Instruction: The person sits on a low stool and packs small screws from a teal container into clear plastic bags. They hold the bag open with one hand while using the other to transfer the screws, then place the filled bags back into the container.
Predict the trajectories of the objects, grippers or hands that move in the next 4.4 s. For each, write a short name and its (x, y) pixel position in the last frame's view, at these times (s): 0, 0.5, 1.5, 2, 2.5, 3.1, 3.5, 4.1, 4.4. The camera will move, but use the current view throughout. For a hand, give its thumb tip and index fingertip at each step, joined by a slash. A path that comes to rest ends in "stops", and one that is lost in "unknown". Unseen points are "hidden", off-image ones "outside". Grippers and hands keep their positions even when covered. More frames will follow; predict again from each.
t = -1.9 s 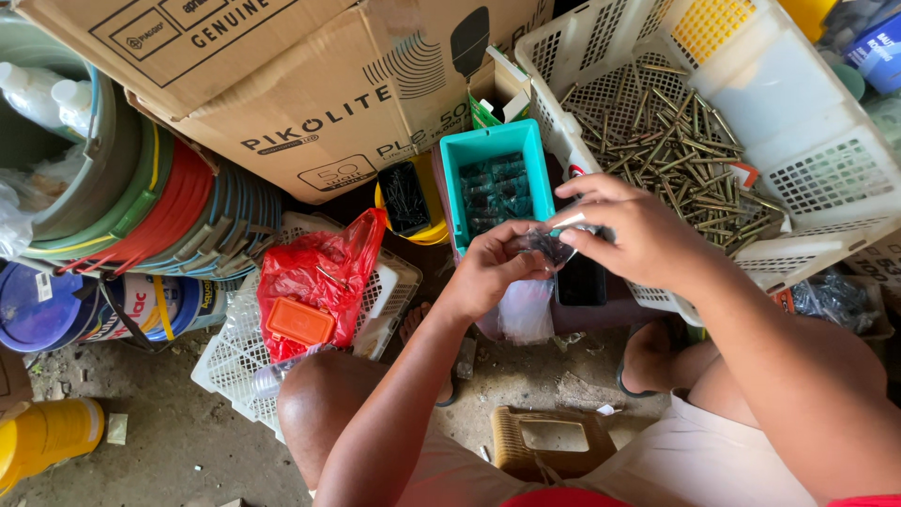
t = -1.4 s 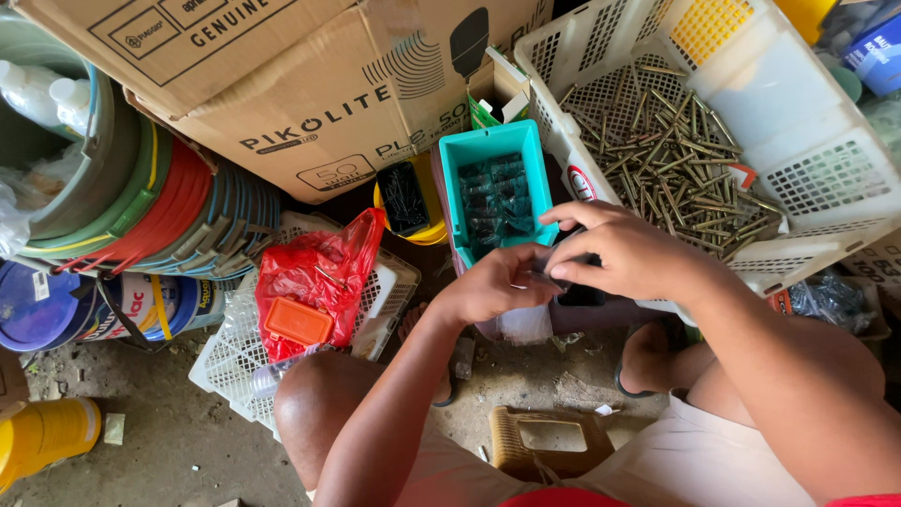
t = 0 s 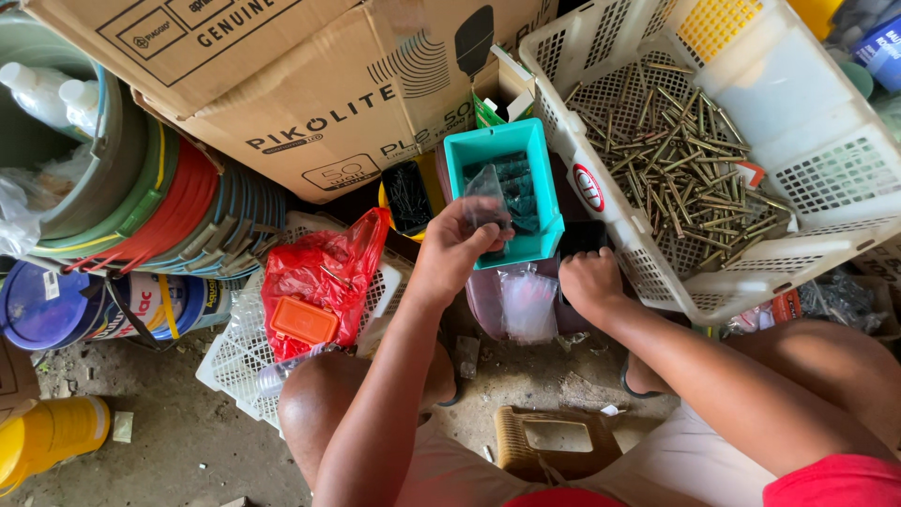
small clear plastic bag of black screws: (486, 206) (496, 214) (530, 246) (536, 250) (536, 242) (521, 221) (493, 201) (498, 205) (500, 206)
left hand: (497, 225)/(498, 204) (504, 233)/(508, 212) (546, 273)/(541, 241) (546, 280)/(542, 248) (545, 274)/(554, 231) (504, 255)/(530, 217) (477, 235)/(502, 202) stops
right hand: (577, 268)/(579, 279) (574, 264)/(576, 276) (562, 222)/(561, 218) (560, 240)/(555, 225) (585, 201)/(580, 192) (568, 263)/(574, 262) (570, 260)/(576, 259) (566, 257)/(571, 249) (568, 256)/(571, 241)

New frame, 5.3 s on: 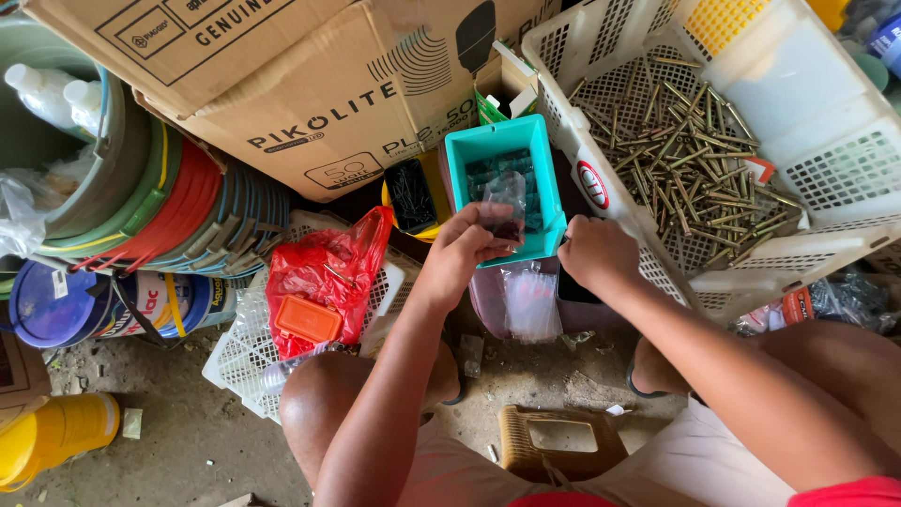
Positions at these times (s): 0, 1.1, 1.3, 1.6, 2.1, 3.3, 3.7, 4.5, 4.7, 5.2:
small clear plastic bag of black screws: (504, 210) (545, 249) (548, 251) (549, 251) (548, 254) (552, 256) (551, 252) (546, 241) (547, 245) (549, 250)
left hand: (486, 236)/(509, 209) (532, 268)/(550, 245) (537, 272)/(556, 250) (539, 274)/(558, 251) (550, 275)/(568, 254) (537, 262)/(559, 255) (537, 261)/(553, 257) (546, 254)/(549, 248) (549, 255)/(555, 242) (555, 276)/(563, 236)
right hand: (571, 241)/(576, 240) (567, 224)/(561, 221) (564, 232)/(560, 227) (564, 232)/(561, 226) (573, 224)/(573, 214) (567, 255)/(572, 250) (565, 255)/(566, 255) (559, 251)/(554, 245) (562, 244)/(561, 238) (563, 234)/(562, 238)

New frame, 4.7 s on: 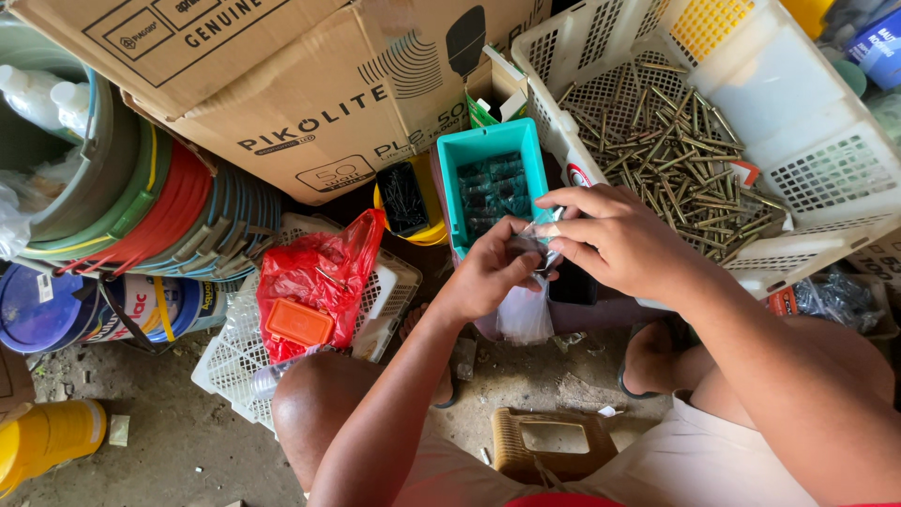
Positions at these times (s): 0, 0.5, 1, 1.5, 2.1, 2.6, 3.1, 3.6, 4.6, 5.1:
small clear plastic bag of black screws: (536, 246) (539, 251) (530, 246) (532, 247) (533, 246) (542, 248) (531, 254) (519, 233) (516, 232) (523, 238)
left hand: (539, 256)/(544, 243) (545, 277)/(552, 238) (542, 271)/(549, 228) (540, 271)/(542, 251) (540, 264)/(540, 252) (544, 278)/(552, 232) (541, 274)/(547, 252) (526, 253)/(532, 226) stops
right hand: (551, 245)/(550, 239) (552, 236)/(551, 240) (549, 242)/(543, 240) (550, 242)/(553, 235) (538, 251)/(548, 238) (553, 238)/(562, 242) (543, 260)/(554, 255) (575, 261)/(578, 266) (576, 260)/(582, 274) (568, 210)/(564, 197)

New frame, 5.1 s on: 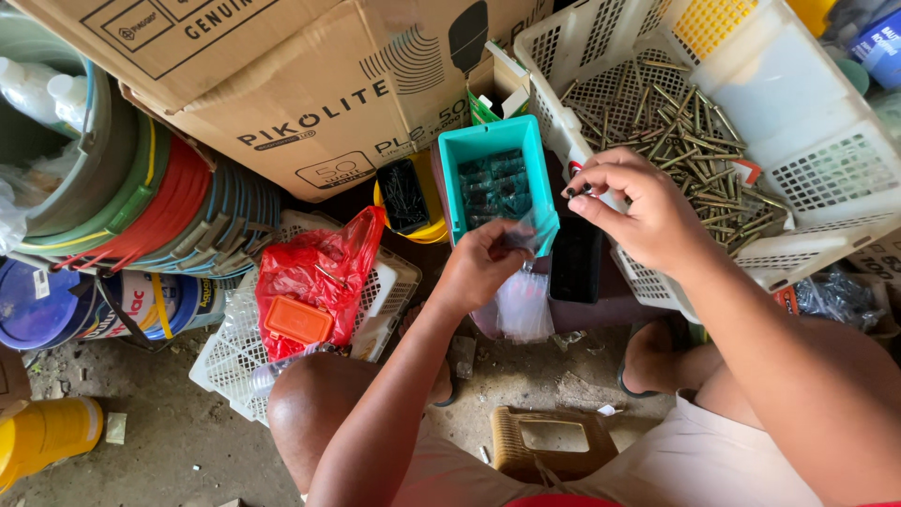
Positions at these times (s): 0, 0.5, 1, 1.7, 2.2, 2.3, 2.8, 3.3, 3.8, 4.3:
small clear plastic bag of black screws: (525, 235) (531, 241) (535, 242) (536, 244) (538, 246) (538, 251) (514, 218) (513, 227) stops
left hand: (524, 253)/(530, 229) (530, 258)/(538, 234) (539, 262)/(547, 241) (541, 264)/(547, 244) (539, 267)/(547, 246) (538, 268)/(547, 246) (516, 242)/(518, 218) (517, 247)/(523, 221) stops
right hand: (572, 207)/(567, 193) (564, 237)/(565, 226) (561, 232)/(567, 224) (561, 249)/(571, 241) (550, 261)/(550, 242) (549, 261)/(550, 250) (579, 258)/(586, 266) (566, 263)/(570, 267) (567, 254)/(572, 264) (566, 245)/(566, 252)

